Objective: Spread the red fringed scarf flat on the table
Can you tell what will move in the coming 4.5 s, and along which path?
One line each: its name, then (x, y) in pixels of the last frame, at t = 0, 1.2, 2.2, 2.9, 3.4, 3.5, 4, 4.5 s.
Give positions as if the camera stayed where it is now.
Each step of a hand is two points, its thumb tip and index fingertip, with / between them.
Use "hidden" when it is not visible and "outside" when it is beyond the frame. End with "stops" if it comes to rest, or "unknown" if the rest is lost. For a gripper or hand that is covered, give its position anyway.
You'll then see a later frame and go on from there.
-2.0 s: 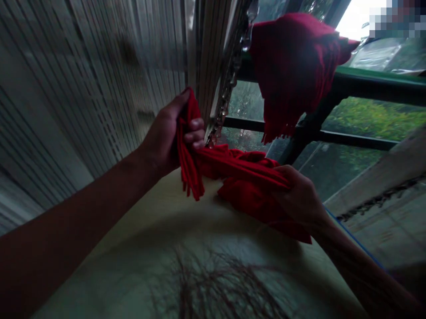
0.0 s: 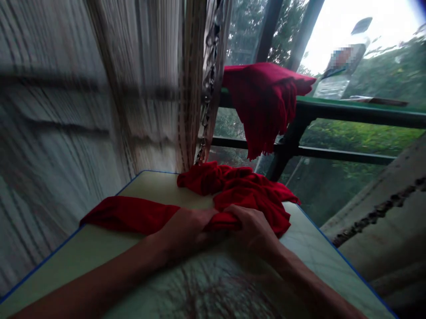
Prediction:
red fringed scarf: (223, 219) (222, 232) (220, 209) (222, 213) (221, 212) (221, 215) (222, 223) (218, 218)
left hand: (218, 235)/(218, 221) (221, 251)/(226, 235) (197, 222)/(202, 196) (215, 223)/(223, 211) (212, 224)/(197, 234) (208, 225)/(194, 232) (221, 238)/(226, 197) (207, 217)/(213, 221)
right hand: (235, 229)/(221, 219) (229, 235)/(219, 222) (253, 207)/(246, 202) (240, 221)/(234, 216) (269, 201)/(260, 191) (263, 202)/(257, 197) (230, 227)/(231, 227) (245, 219)/(233, 206)

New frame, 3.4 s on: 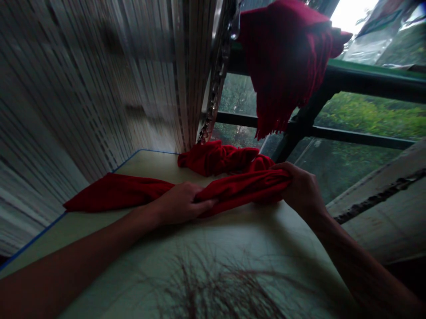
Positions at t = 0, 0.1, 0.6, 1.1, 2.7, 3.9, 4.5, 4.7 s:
red fringed scarf: (226, 191) (227, 194) (228, 202) (224, 197) (230, 205) (217, 197) (225, 203) (223, 200)
left hand: (217, 204)/(201, 213) (213, 205)/(198, 212) (227, 217)/(235, 175) (213, 196)/(219, 200) (234, 234)/(236, 197) (208, 207)/(199, 210) (234, 228)/(237, 172) (221, 212)/(226, 198)
right hand: (277, 181)/(268, 172) (272, 182)/(264, 178) (236, 207)/(237, 206) (252, 199)/(239, 186) (244, 205)/(235, 187) (268, 190)/(259, 184) (240, 210)/(229, 205) (242, 205)/(234, 203)

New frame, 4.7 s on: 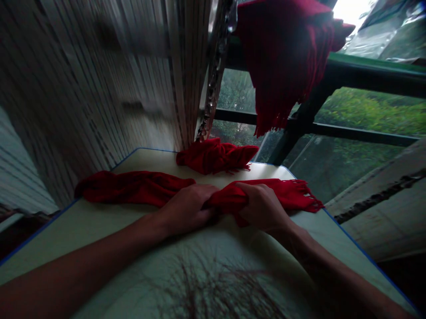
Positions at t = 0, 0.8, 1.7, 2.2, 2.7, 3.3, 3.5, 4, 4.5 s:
red fringed scarf: (221, 198) (210, 193) (213, 193) (211, 193) (222, 200) (218, 198) (214, 194) (210, 196) (209, 197)
left hand: (219, 210)/(224, 197) (200, 203)/(191, 210) (212, 202)/(220, 198) (200, 200)/(195, 205) (224, 225)/(233, 174) unknown
right hand: (240, 204)/(232, 202) (263, 188)/(256, 182) (253, 194)/(243, 185) (270, 188)/(261, 184) (251, 198)/(247, 194) (257, 194)/(245, 186) (259, 194)/(242, 174) (254, 198)/(239, 183) (254, 199)/(236, 186)

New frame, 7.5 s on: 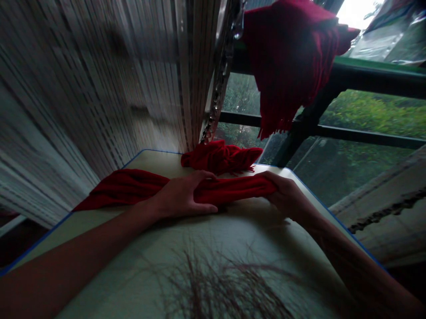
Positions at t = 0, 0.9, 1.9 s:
left hand: (216, 211)/(215, 178) (206, 181)/(209, 186) (213, 187)/(206, 185)
right hand: (260, 188)/(253, 185) (263, 194)/(253, 190) (264, 187)/(253, 172)

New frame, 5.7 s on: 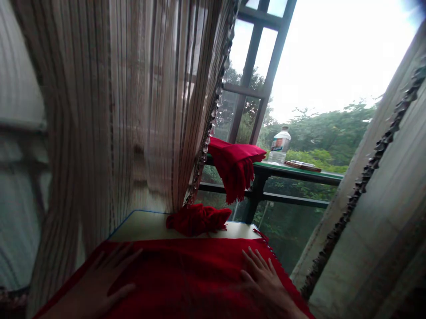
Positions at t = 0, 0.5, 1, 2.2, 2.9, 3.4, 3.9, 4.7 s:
red fringed scarf: (186, 279) (179, 283) (177, 286) (184, 288) (184, 292) (188, 316) stops
left hand: (131, 283)/(144, 250) (107, 248)/(106, 250) (101, 241)/(103, 243) (144, 240)/(147, 225) (168, 234)/(166, 225) (198, 221)/(198, 221) (217, 232)/(218, 230) (196, 257)/(194, 238)
right hand: (241, 275)/(241, 250) (243, 283)/(240, 257) (244, 278)/(243, 258) (239, 246)/(239, 239) (232, 250)/(236, 238) stops

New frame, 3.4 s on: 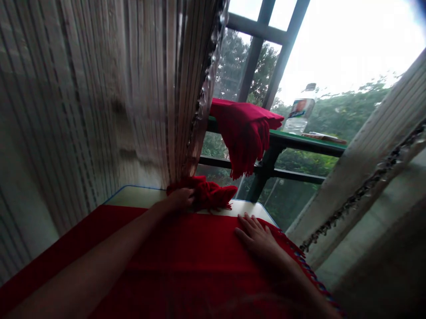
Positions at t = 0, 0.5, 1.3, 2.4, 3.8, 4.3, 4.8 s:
left hand: (196, 200)/(196, 200) (217, 212)/(218, 210) (193, 238)/(192, 218) (193, 238)/(192, 217) unknown

